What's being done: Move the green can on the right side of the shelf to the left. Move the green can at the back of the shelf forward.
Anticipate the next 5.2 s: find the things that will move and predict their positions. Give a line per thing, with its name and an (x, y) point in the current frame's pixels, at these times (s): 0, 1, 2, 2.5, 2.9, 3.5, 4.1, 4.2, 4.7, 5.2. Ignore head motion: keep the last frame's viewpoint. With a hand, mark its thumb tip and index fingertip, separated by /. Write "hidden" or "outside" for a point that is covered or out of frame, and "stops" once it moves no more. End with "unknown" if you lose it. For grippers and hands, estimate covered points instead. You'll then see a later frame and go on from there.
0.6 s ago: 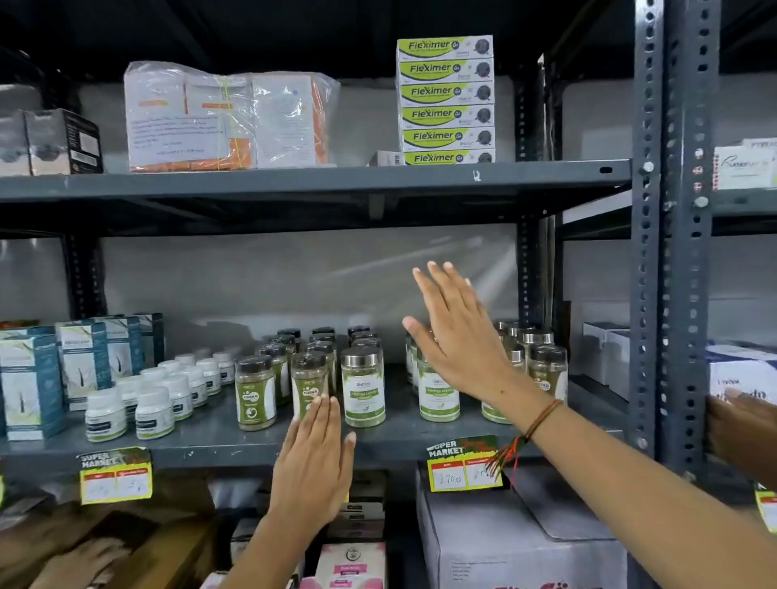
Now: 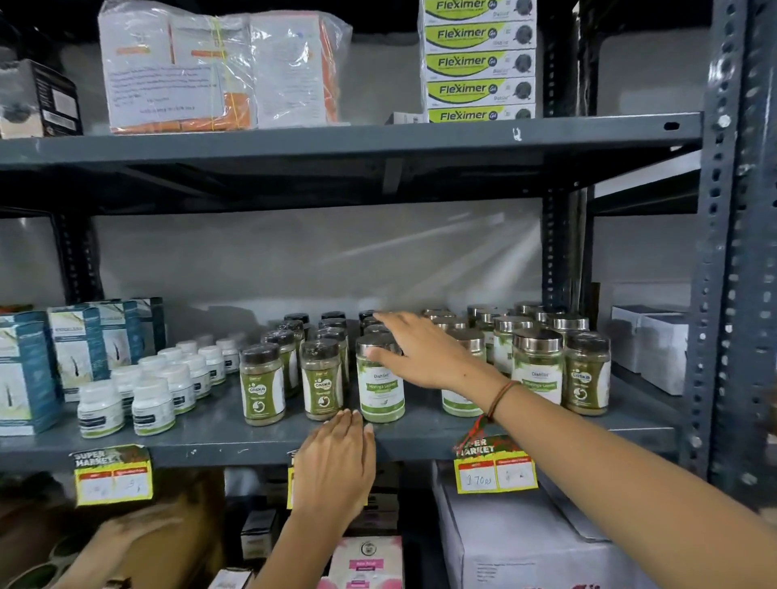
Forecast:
silver-lidded jar with white and green label: (381, 380) (458, 373) (640, 383) (636, 377) stops
dark-lidded jar with olive green label: (588, 374) (588, 374) (588, 374) (588, 374) (587, 371) (565, 281) (386, 349) (384, 362) (385, 376) (385, 377)
right hand: (367, 350)/(377, 311) (436, 342)/(449, 313) (605, 352)/(639, 341) (590, 318)/(611, 294) (565, 345)/(575, 329) (541, 271)/(555, 254) (373, 333)/(387, 319) (371, 346)/(382, 329) (373, 357)/(379, 332) (441, 311)/(440, 291)

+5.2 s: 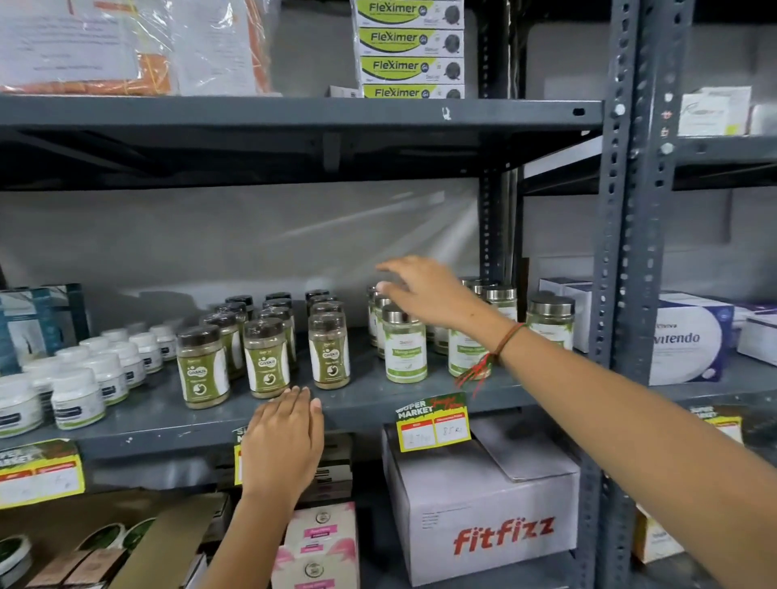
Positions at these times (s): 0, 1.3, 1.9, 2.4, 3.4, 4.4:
silver-lidded jar with white and green label: (550, 330) (532, 333) stops
right hand: (378, 284)/(377, 265) (513, 315)/(517, 295) (512, 305)/(514, 284) (445, 323)/(459, 306) (363, 298)/(369, 271) (310, 340)/(315, 316)

